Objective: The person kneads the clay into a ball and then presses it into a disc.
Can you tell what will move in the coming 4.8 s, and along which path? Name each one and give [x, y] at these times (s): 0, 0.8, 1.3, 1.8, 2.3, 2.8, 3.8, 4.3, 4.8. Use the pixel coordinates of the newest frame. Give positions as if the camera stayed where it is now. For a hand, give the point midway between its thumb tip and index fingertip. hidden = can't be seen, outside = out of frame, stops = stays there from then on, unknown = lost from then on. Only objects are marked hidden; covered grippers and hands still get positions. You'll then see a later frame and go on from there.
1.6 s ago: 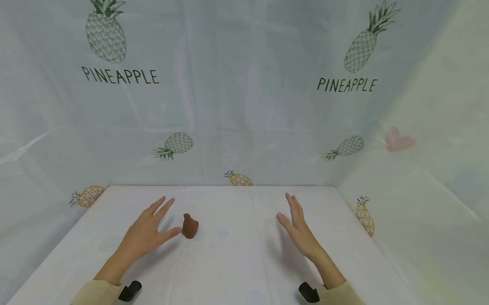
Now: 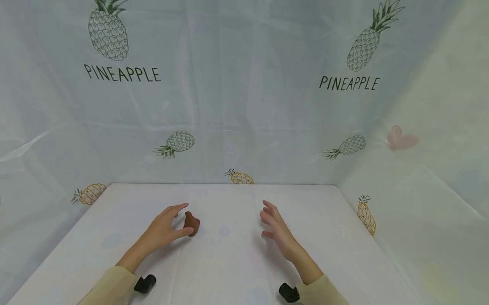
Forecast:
brown clay lump: [192, 224] [192, 224] [192, 224] [192, 224] [192, 224] [196, 224] [212, 224] [221, 225] [231, 225]
left hand: [189, 220] [191, 221] [195, 225] [194, 226] [194, 226] [199, 225] [216, 227] [224, 228] [234, 228]
right hand: [263, 209] [256, 216] [254, 216] [253, 216] [253, 216] [252, 216] [252, 215] [254, 210] [258, 206]

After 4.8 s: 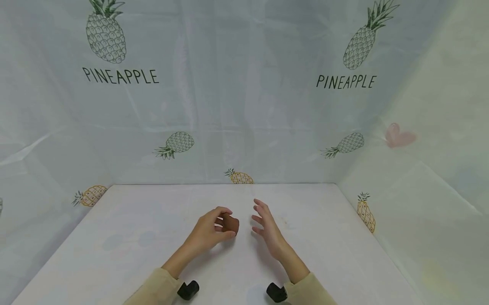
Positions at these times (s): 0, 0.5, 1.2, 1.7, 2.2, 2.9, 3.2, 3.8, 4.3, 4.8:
brown clay lump: [230, 225] [239, 226] [246, 227] [254, 228] [255, 227] [259, 228] [259, 228] [247, 221] [241, 220] [246, 218]
left hand: [234, 227] [243, 229] [250, 230] [257, 231] [261, 229] [258, 215] [251, 214] [227, 198] [220, 187] [229, 197]
right hand: [257, 205] [263, 200] [269, 198] [273, 197] [274, 196] [278, 192] [278, 190] [265, 191] [261, 194] [268, 185]

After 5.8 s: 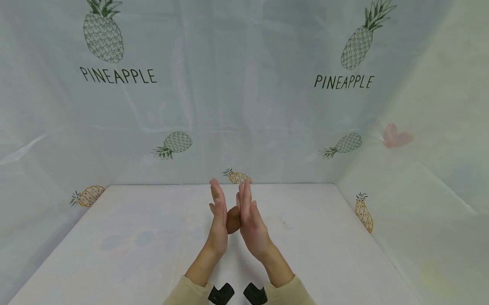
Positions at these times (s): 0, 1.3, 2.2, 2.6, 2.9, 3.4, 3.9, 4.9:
brown clay lump: [234, 219] [247, 224] [233, 223] [241, 225] [256, 226] [245, 226] [231, 224] [241, 224]
left hand: [214, 190] [229, 197] [218, 192] [229, 196] [244, 204] [229, 197] [211, 189] [229, 194]
right hand: [252, 191] [261, 187] [250, 191] [261, 186] [274, 181] [260, 187] [246, 191] [258, 186]

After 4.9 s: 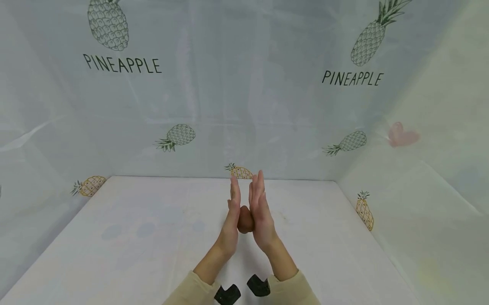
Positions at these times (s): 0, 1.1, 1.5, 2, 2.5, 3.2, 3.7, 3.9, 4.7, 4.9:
brown clay lump: [245, 219] [235, 223] [243, 223] [248, 223] [234, 223] [237, 222] [247, 224] [250, 224] [237, 223] [236, 222]
left hand: [233, 189] [222, 185] [232, 189] [236, 189] [219, 182] [225, 186] [237, 191] [239, 191] [220, 187] [217, 187]
right hand: [263, 182] [249, 187] [259, 183] [262, 182] [246, 188] [252, 185] [264, 181] [266, 182] [255, 185] [259, 185]

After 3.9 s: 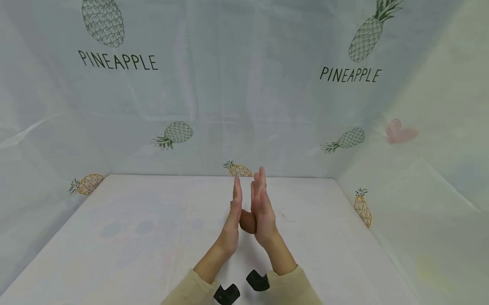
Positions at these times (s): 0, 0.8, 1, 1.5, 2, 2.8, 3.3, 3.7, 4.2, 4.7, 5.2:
brown clay lump: [248, 221] [234, 220] [233, 220] [244, 223] [236, 223] [241, 223] [244, 223] [237, 222] [233, 220] [242, 220] [241, 218]
left hand: [237, 189] [217, 184] [215, 184] [225, 189] [217, 186] [226, 189] [229, 189] [220, 185] [214, 185] [229, 186] [225, 184]
right hand: [263, 179] [253, 183] [256, 182] [268, 180] [257, 185] [265, 181] [265, 181] [254, 184] [251, 185] [260, 182] [257, 181]

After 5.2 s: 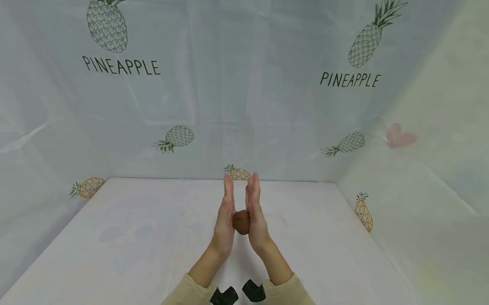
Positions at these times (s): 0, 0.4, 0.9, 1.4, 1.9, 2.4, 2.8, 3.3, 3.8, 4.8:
brown clay lump: [241, 222] [233, 223] [227, 224] [240, 223] [249, 224] [242, 225] [235, 224] [235, 224] [245, 225] [229, 225]
left hand: [226, 187] [217, 183] [209, 182] [227, 187] [238, 193] [233, 191] [222, 186] [223, 185] [237, 191] [212, 181]
right hand: [257, 185] [246, 189] [240, 191] [257, 185] [268, 181] [254, 186] [247, 189] [250, 186] [261, 182] [241, 190]

